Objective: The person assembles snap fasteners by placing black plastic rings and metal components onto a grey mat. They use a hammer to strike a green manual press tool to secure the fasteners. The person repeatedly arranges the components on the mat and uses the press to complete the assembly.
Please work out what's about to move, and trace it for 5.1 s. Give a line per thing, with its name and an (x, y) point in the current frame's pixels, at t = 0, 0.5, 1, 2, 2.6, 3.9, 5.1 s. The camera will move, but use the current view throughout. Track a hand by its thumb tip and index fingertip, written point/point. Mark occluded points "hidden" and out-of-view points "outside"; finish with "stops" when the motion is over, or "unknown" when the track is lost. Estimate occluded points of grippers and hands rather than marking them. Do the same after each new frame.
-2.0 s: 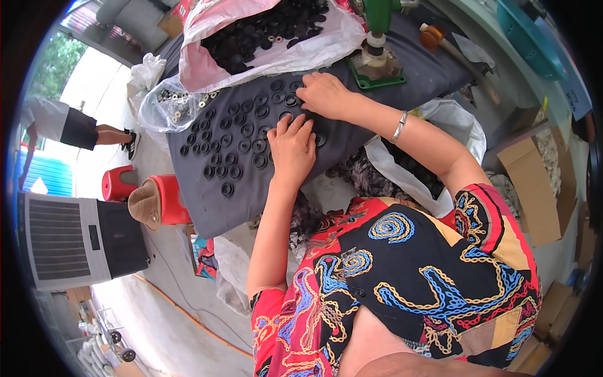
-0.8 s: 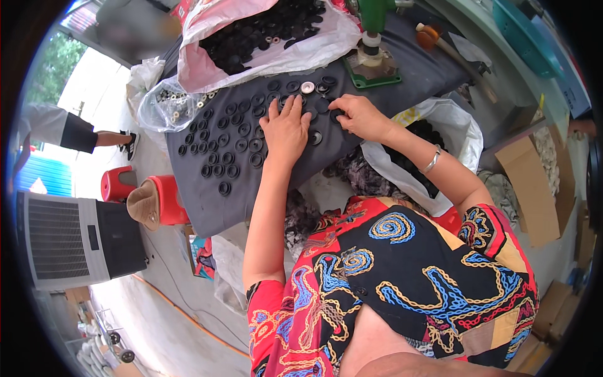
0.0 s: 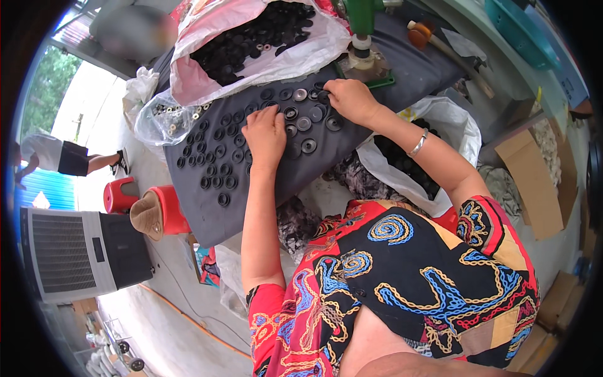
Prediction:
left hand: (280, 116)/(276, 107) (284, 120)/(280, 109) (302, 104)/(302, 88) (297, 84)/(295, 82) (315, 123)/(314, 106) (215, 194)/(208, 188) (286, 156)/(280, 142)
right hand: (331, 94)/(329, 91) (344, 101)/(341, 97) (324, 90)/(315, 86) (328, 89)/(327, 88) (333, 109)/(330, 102) (333, 111)/(329, 102) (316, 107)/(319, 105)

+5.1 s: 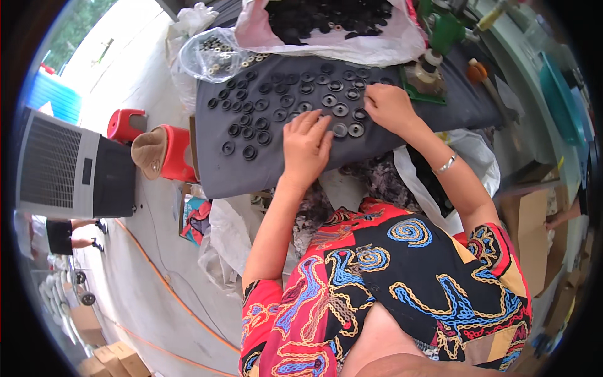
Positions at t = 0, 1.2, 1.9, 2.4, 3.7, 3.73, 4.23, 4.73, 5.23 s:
handful of metal bearings: hidden hidden hidden hidden (252, 177) (253, 181) (255, 193) (250, 219) (250, 222)
small metal bearing: hidden hidden hidden hidden hidden hidden (278, 201) (230, 153) (229, 155)
left hand: (327, 134)/(327, 118) (220, 39)/(222, 39) (223, 36)/(226, 35) (212, 29)/(219, 25) (223, 162)/(235, 162) (225, 167)/(237, 168) (227, 183)/(238, 182) (227, 207)/(237, 204) (228, 209)/(240, 208)
right hand: (369, 100)/(371, 98) (389, 105)/(398, 109) (389, 107)/(398, 112) (390, 105)/(397, 109) (280, 187)/(279, 170) (276, 193)/(275, 177) (281, 202)/(274, 193) (236, 154)/(228, 150) (235, 154)/(232, 151)

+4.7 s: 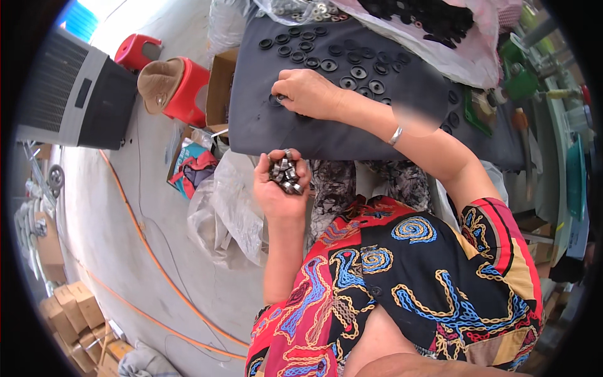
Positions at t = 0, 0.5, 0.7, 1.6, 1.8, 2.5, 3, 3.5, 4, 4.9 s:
handful of metal bearings: (285, 174) (286, 179) (291, 181) (316, 191) (314, 187) (319, 183) (341, 178) (332, 174) (339, 169) (324, 172)
small metal bearing: hidden hidden hidden (321, 125) (327, 115) (348, 83) stops
small metal bearing: hidden hidden hidden hidden hidden hidden hidden hidden (352, 144) (333, 60)
left hand: (260, 155)/(276, 154) (262, 157)/(280, 159) (269, 157)/(288, 159) (308, 164)/(318, 169) (306, 164)/(316, 166) (310, 162)/(322, 164) (339, 154)/(348, 157) (315, 148)/(325, 141) (334, 145)/(337, 139) (314, 149)/(327, 148)
right hand: (285, 100)/(276, 93) (279, 101)/(276, 97) (280, 100)/(275, 95) (322, 124)/(323, 118) (324, 131)/(330, 128) (352, 86)/(349, 79) (346, 143)/(339, 145) (338, 157)/(329, 145) (352, 150)/(348, 137) (333, 65)/(327, 58)

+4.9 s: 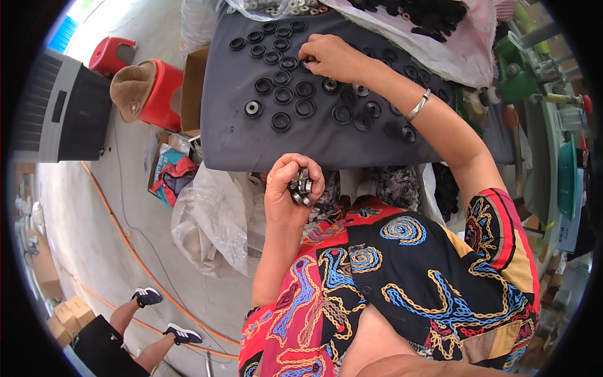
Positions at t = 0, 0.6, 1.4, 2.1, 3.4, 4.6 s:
handful of metal bearings: (301, 187) (294, 182) (307, 188) (326, 194) (312, 171) (311, 172)
small metal bearing: hidden hidden hidden (334, 157) (333, 70) (341, 68)
left hand: (288, 163)/(302, 161) (281, 160)/(297, 159) (296, 166)/(309, 164) (326, 172)/(334, 173) (301, 143)/(314, 137) (288, 138)/(310, 152)
right hand: (309, 65)/(302, 57) (305, 62)/(298, 55) (303, 98)/(297, 89) (341, 165)/(335, 155) (338, 72)/(338, 67) (349, 102)/(343, 93)

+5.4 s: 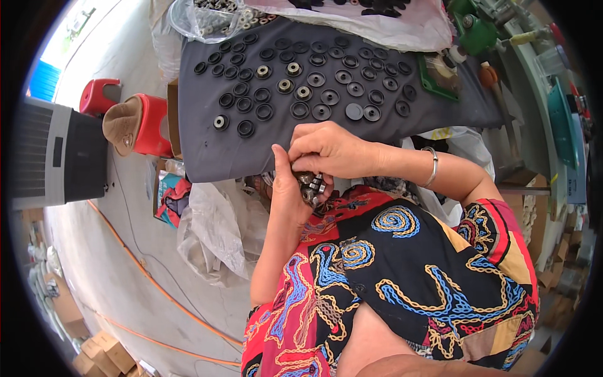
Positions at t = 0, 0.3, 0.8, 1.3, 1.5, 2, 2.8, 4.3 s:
handful of metal bearings: (312, 187) (308, 182) (313, 186) (295, 180) (296, 180) (314, 183) (291, 175) (305, 170)
left hand: (272, 143)/(315, 156) (294, 151)/(312, 160) (309, 154)/(322, 167) (276, 151)/(295, 157) (273, 153)/(297, 149) (299, 145)/(310, 135) (273, 150)/(286, 149) (294, 142)/(310, 142)
right hand: (298, 167)/(296, 164) (305, 151)/(301, 148) (323, 164)/(313, 154) (334, 116)/(327, 106) (330, 121)/(333, 113) (318, 170)/(313, 162) (337, 100)/(336, 93) (328, 97)/(321, 86)

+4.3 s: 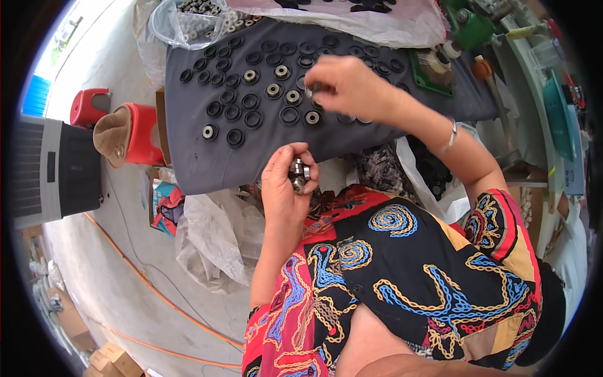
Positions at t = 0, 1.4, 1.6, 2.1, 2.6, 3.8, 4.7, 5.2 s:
handful of metal bearings: (299, 175) (299, 178) (296, 172) (292, 167) (302, 163) (291, 168) (297, 167) (296, 168)
left hand: (286, 148)/(302, 147) (282, 147)/(300, 139) (275, 146)/(293, 140) (270, 147)/(288, 143) (278, 143)/(304, 132) (267, 143)/(292, 134) (271, 138)/(298, 135) (280, 139)/(291, 145)
right hand: (319, 99)/(311, 89) (313, 179)/(308, 172) (312, 161)/(304, 154) (341, 81)/(335, 73) (327, 103)/(325, 93) (333, 56)/(326, 47) (307, 155)/(294, 150) (300, 148)/(298, 140)

